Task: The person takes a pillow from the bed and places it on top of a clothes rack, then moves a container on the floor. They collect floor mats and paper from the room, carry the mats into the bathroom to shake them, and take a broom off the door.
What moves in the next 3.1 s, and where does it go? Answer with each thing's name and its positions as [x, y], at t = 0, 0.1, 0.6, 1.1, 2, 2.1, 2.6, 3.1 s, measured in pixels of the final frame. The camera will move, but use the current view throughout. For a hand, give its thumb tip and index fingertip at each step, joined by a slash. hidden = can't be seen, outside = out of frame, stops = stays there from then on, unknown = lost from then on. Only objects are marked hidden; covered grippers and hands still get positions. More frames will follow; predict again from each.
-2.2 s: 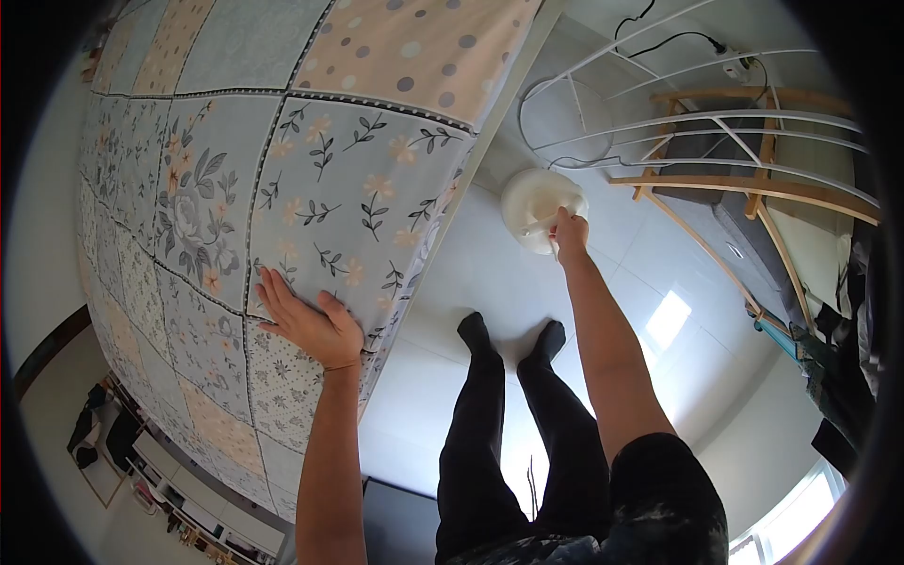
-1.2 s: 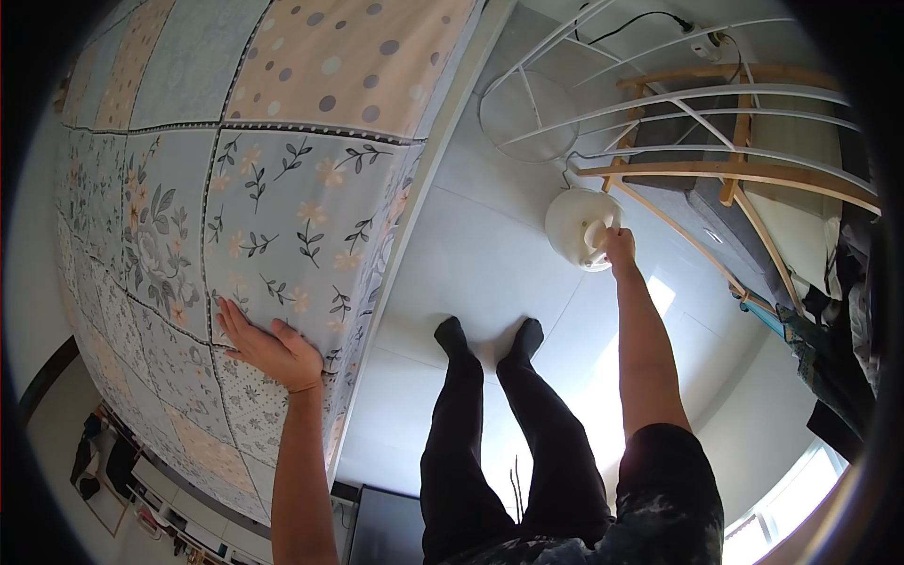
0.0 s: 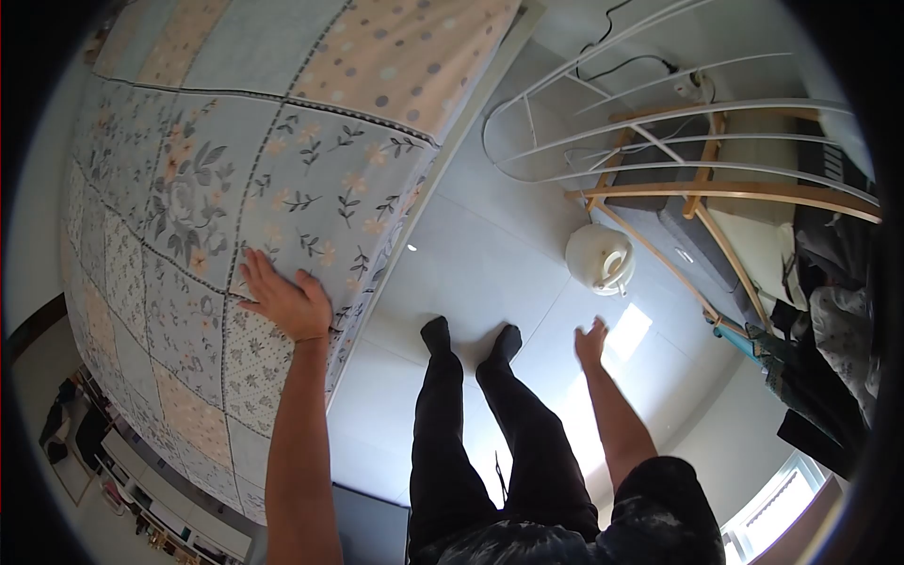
left hand: [299, 267]/[258, 251] [298, 267]/[255, 253] [418, 515]/[411, 506] outside/[423, 557] outside outside outside outside
right hand: [579, 329]/[598, 317] [557, 375]/[575, 353] [634, 428]/[643, 408] [444, 482]/[445, 467] [275, 494]/[271, 486] [258, 526]/[257, 519] [231, 522]/[229, 513] [221, 519]/[221, 514]

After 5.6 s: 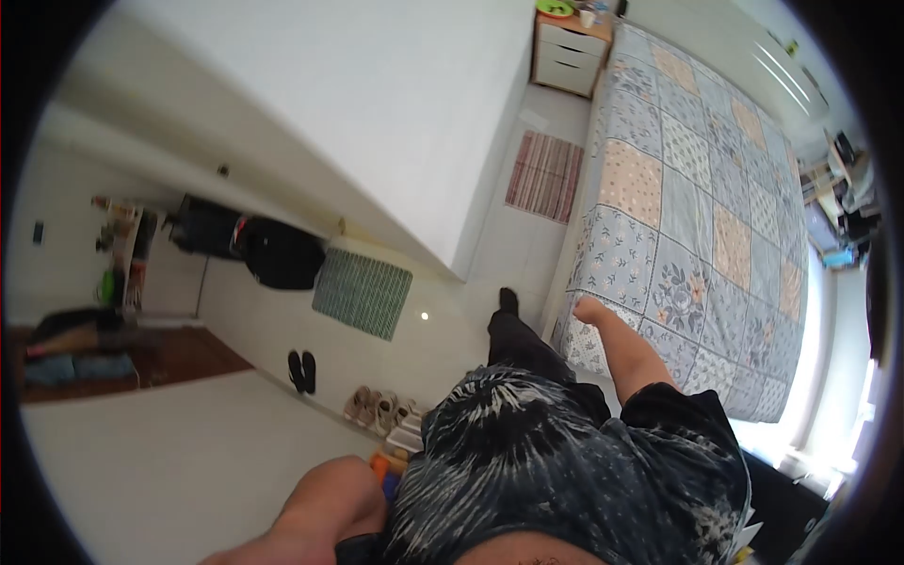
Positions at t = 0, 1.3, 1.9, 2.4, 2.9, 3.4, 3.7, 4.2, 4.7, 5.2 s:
pink striped floor mat: [545, 177] [545, 177] [560, 126] [586, 102] [597, 99] [597, 103] [596, 101] [594, 98] [539, 104] [479, 255]
white paper tissue: hidden [530, 117] [530, 117] [530, 117] [530, 117] [530, 117] [535, 120] [546, 111] [500, 162] [510, 335]

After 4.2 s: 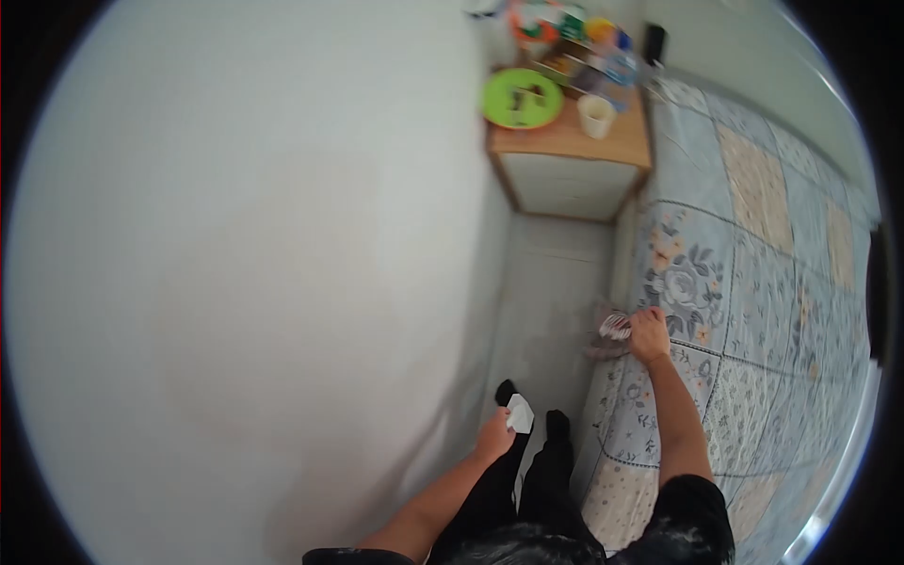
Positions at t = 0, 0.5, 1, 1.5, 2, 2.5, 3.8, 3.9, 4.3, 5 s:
pink striped floor mat: [612, 333] [484, 483] outside outside [394, 564] [421, 525] [318, 563] [315, 564] [314, 555] [314, 549]
white paper tissue: [520, 414] outside outside outside outside outside outside outside outside [222, 563]
green patterned floor mat: hidden hidden [376, 489] [376, 489] [376, 489] [376, 489] [301, 555] [300, 556] [294, 549] [290, 541]
left hand: [510, 426]/[508, 418] outside outside outside outside outside outside outside outside outside/[216, 560]
right hand: [632, 330]/[632, 325] [460, 514]/[460, 503] outside outside outside [397, 532]/[396, 523] [284, 564]/[287, 561] [278, 564]/[281, 561] [270, 556]/[273, 555] [278, 545]/[283, 543]

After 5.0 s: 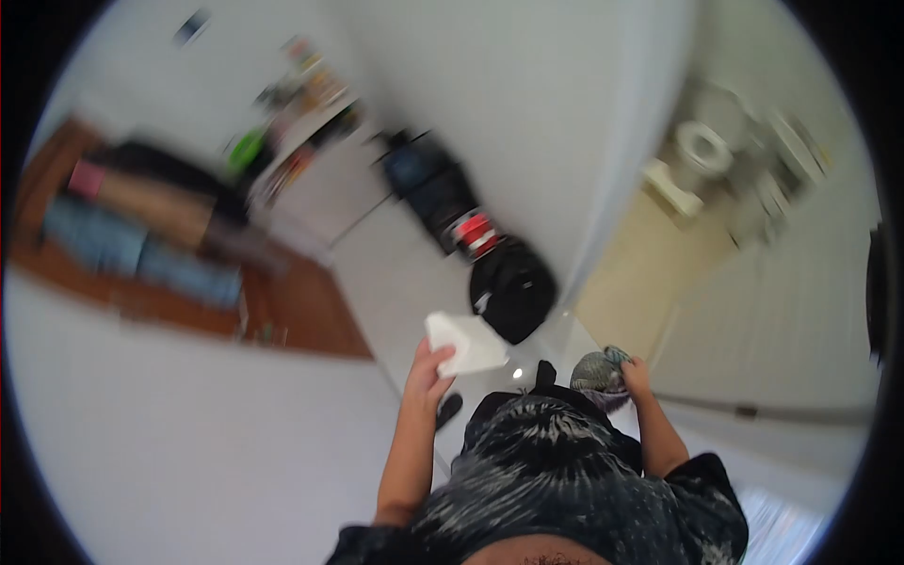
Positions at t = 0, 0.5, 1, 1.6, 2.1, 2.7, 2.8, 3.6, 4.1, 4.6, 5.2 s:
pink striped floor mat: [605, 400] [615, 405] [652, 510] outside outside outside outside [748, 498] [733, 385] [705, 320] [735, 206]
white paper tissue: [465, 343] [648, 297] [725, 523] outside hidden hidden hidden hidden hidden hidden hidden
green patterned floor mat: [599, 371] [629, 376] [670, 505] outside outside outside outside [745, 468] [720, 363] [716, 277] [713, 188]
left hand: [447, 349]/[448, 327] [645, 302]/[654, 300] [718, 527]/[717, 529] outside unknown
right hand: [621, 365]/[621, 367] [641, 402]/[640, 401] [668, 525]/[669, 518] outside outside outside outside [755, 485]/[752, 479] [730, 391]/[732, 372] [714, 280]/[713, 279] [740, 178]/[737, 180]

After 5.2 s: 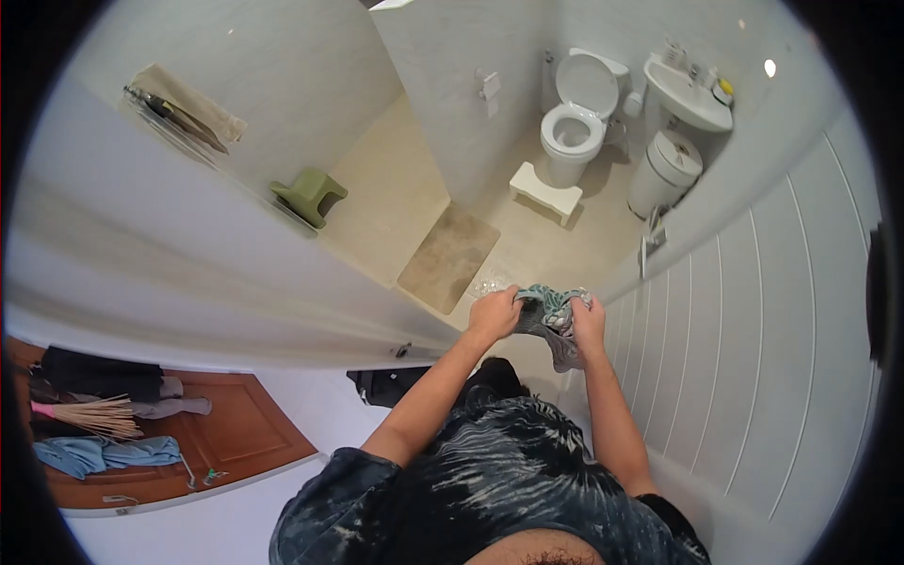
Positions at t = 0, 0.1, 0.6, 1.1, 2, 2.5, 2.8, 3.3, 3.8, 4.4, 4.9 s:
pink striped floor mat: [564, 346] [563, 318] [527, 187] [425, 161] [314, 105] [339, 82] [351, 22] [360, 85] [389, 44] [356, 38] [371, 23]
green patterned floor mat: [544, 307] [543, 275] [521, 173] [444, 132] [344, 98] [366, 79] [377, 7] [384, 76] [396, 71] [388, 41] [371, 39]
left hand: [521, 301]/[513, 294] [514, 275]/[507, 278] [505, 179]/[516, 182] [403, 147]/[403, 150] [307, 96]/[308, 97] [341, 66]/[341, 69] [359, 3]/outside [386, 63]/[389, 66] [369, 69]/[373, 71] [365, 26]/[366, 30] [369, 12]/[370, 12]
right hand: [575, 298]/[572, 299] [577, 266]/[573, 266] [530, 161]/[529, 161] [478, 113]/[484, 115] [375, 94]/[379, 94] [391, 80]/[394, 82] outside [414, 54]/[416, 54] [402, 83]/[406, 86] [394, 38]/[397, 37] [384, 21]/[387, 22]

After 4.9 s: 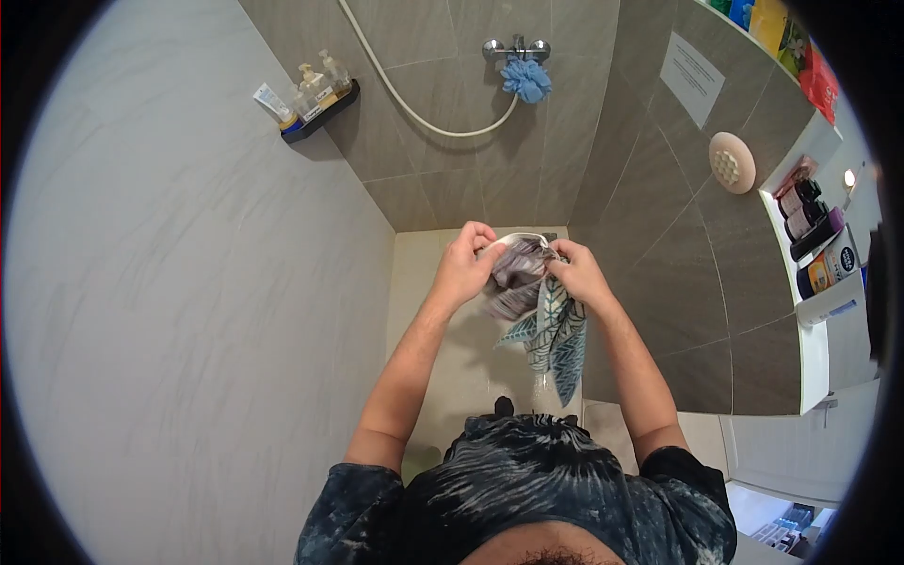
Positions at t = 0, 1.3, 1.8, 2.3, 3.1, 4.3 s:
pink striped floor mat: [516, 275] [523, 281] [527, 358] [522, 334] [665, 393] [802, 394]
green patterned floor mat: [555, 335] [605, 299] [590, 354] [577, 295] [662, 428] [792, 429]
left hand: [502, 244]/[496, 237] [463, 228]/[462, 224] [480, 298]/[479, 294] [506, 330]/[511, 308] [648, 443]/[653, 422] [705, 452]/[693, 402]
right hand: [546, 261]/[544, 257] [604, 224]/[602, 220] [587, 305]/[587, 304] [572, 329]/[571, 325] [672, 436]/[682, 419] [838, 378]/[860, 356]

